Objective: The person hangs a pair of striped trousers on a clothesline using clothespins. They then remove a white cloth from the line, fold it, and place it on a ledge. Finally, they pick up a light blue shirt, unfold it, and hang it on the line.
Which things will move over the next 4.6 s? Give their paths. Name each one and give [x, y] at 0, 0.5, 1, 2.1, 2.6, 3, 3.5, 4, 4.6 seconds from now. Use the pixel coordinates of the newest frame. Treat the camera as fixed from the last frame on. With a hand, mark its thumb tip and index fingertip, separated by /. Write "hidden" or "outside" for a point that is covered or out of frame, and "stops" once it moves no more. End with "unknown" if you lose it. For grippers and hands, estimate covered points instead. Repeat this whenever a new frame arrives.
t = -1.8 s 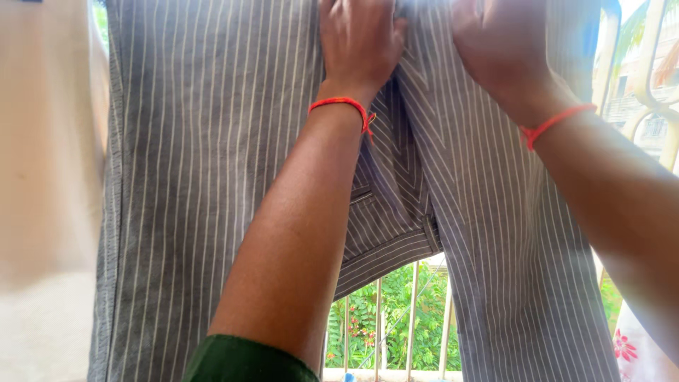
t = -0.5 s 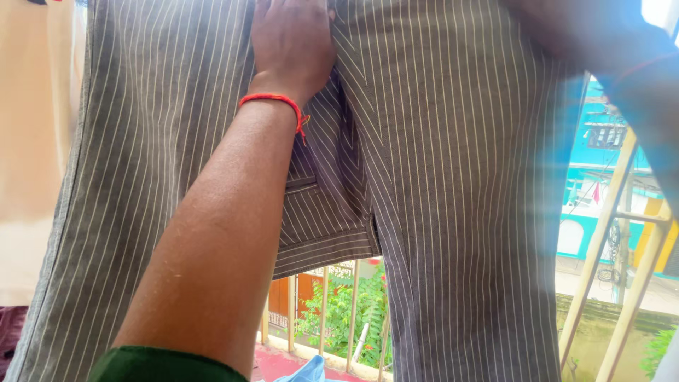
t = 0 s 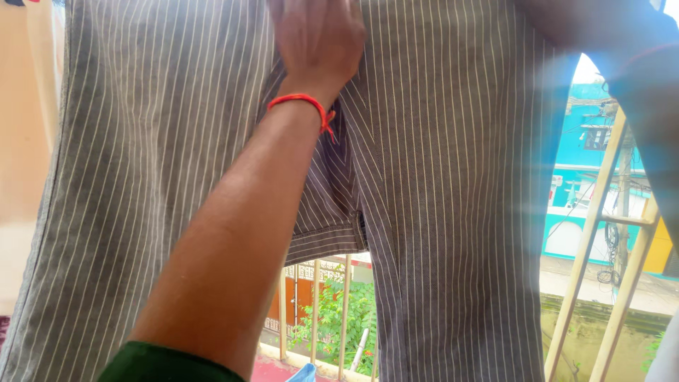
grey striped trousers: [329, 180] [292, 179] [285, 187] [293, 191] [296, 196] [300, 196] [306, 194] [316, 200] [328, 209]
left hand: [349, 4]/[342, 16] [420, 125]/[404, 58] [414, 172]/[395, 113] [408, 253]/[399, 215] [407, 259]/[397, 221] [409, 273]/[398, 230] [406, 290]/[392, 242] [399, 309]/[383, 254] [401, 332]/[389, 286]
right hand: outside/[542, 3] [498, 8]/[502, 21] [404, 145]/[400, 94] [411, 249]/[407, 209] [413, 256]/[408, 219] [415, 262]/[408, 228] [418, 273]/[417, 236] [428, 307]/[424, 266] [406, 352]/[409, 308]

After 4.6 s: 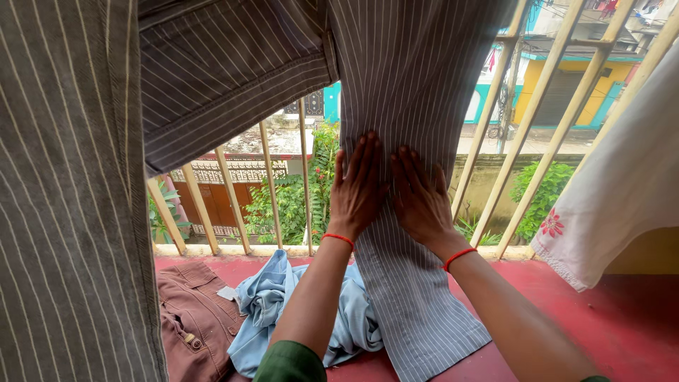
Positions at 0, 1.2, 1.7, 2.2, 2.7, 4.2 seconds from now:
grey striped trousers: [297, 64] [326, 95] [346, 105] [354, 106] [414, 98] outside
left hand: [388, 181]/[376, 140] [361, 226]/[368, 194] [391, 268]/[380, 219] [410, 292]/[403, 261] [425, 316]/[417, 279] outside
right hand: [397, 195]/[397, 156] [387, 254]/[388, 224] [404, 280]/[405, 254] [420, 290]/[418, 260] [438, 327]/[446, 294] outside

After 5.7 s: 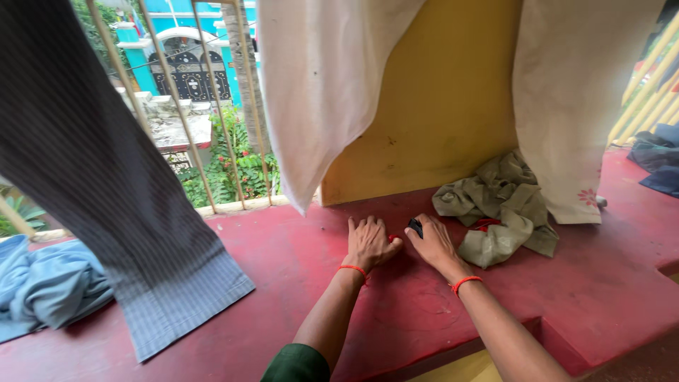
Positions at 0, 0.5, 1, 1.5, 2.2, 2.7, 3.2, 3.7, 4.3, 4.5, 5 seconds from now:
black clothespin: [415, 227] [329, 280] [213, 349] outside outside outside outside outside outside outside outside
red clothespin: [392, 238] [306, 277] hidden hidden hidden hidden hidden hidden hidden hidden outside
left hand: [398, 238]/[379, 230] [317, 282]/[300, 258] [179, 357]/[162, 289] outside/[26, 371] outside outside outside outside outside outside outside
right hand: [408, 229]/[417, 224] [327, 280]/[329, 261] [224, 350]/[218, 299] outside/[91, 365] outside outside outside outside outside outside outside

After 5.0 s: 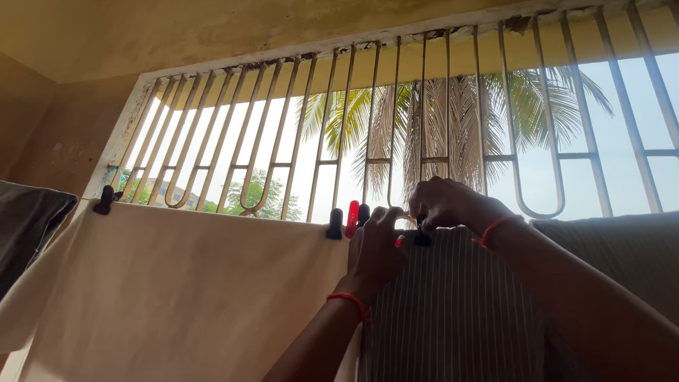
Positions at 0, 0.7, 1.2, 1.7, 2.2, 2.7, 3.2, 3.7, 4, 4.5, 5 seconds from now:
black clothespin: [422, 230] [350, 200] stops
red clothespin: [399, 242] [547, 200] [641, 222] [612, 187] [634, 167] [625, 185] [637, 185] [609, 184] outside stops
left hand: [404, 236]/[401, 212] [452, 174]/[420, 157] [471, 177]/[447, 167] [471, 196]/[457, 176] [496, 203]/[483, 189] [487, 206]/[480, 197] [483, 211]/[475, 203] [479, 222]/[474, 200] [488, 228]/[477, 195] [407, 237]/[400, 201] [336, 217]/[325, 189]
right hand: [424, 229]/[413, 214] [447, 211]/[422, 167] [468, 219]/[452, 169] [530, 197]/[516, 176] [557, 180]/[553, 155] [556, 201]/[557, 169] [562, 187]/[574, 182] [534, 195]/[531, 166] [507, 208]/[508, 170] [420, 214]/[412, 189] [364, 196]/[359, 188]

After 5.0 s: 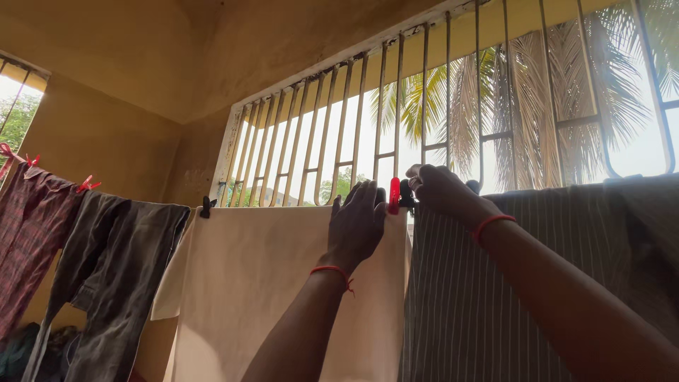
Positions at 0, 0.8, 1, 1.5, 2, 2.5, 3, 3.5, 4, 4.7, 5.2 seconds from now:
black clothespin: [472, 189] [472, 189] [472, 189] [470, 189] [469, 190] [467, 191] [539, 230] hidden hidden hidden hidden
black clothespin: [343, 199] [383, 200] [383, 197] [374, 194] [374, 163] [414, 198] [483, 217] hidden hidden hidden hidden
black clothespin: [406, 195] [394, 194] [394, 190] [392, 189] [422, 185] [430, 190] [430, 190] [430, 190] [430, 190] hidden hidden
left hand: [382, 204]/[373, 181] [386, 179]/[385, 176] [388, 183]/[387, 177] [377, 178]/[374, 173] [372, 144]/[376, 146] [412, 173]/[421, 189] [486, 223]/[464, 214] [488, 342]/[484, 262] outside/[520, 373] unknown
right hand: [411, 181]/[409, 174] [415, 175]/[420, 169] [417, 172]/[425, 167] [413, 178]/[420, 173] [443, 184]/[449, 182] [472, 175]/[456, 178] [517, 241]/[506, 215] [610, 364]/[564, 293] outside unknown

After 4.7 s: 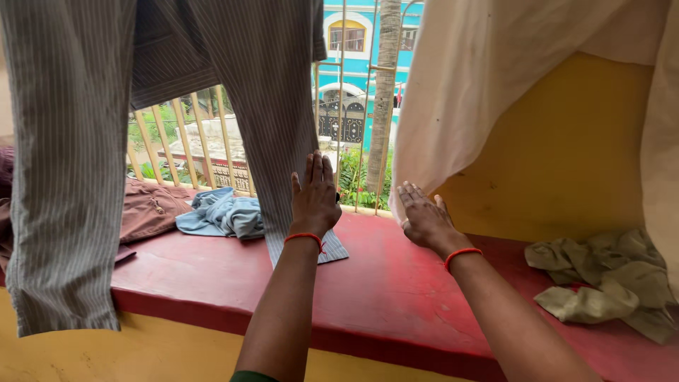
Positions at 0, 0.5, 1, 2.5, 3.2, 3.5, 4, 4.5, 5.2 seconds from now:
black clothespin: [337, 196] [440, 277] [489, 285] hidden hidden hidden hidden hidden hidden
crumpled olive-green garment: [607, 284] [607, 284] [607, 284] [623, 276] [610, 283] [599, 280] [616, 279] [628, 296] [628, 296]
left hand: [330, 194]/[325, 155] [448, 282]/[425, 239] [494, 289]/[475, 253] [551, 241]/[542, 249] [562, 272]/[545, 250] [558, 269]/[545, 251] [563, 269]/[552, 248] [587, 223]/[580, 200] outside
right hand: [411, 222]/[403, 186] [494, 295]/[490, 258] [517, 296]/[519, 266] [596, 251]/[591, 242] [566, 275]/[562, 257] [561, 274]/[560, 256] [568, 275]/[567, 258] [598, 231]/[598, 203] outside

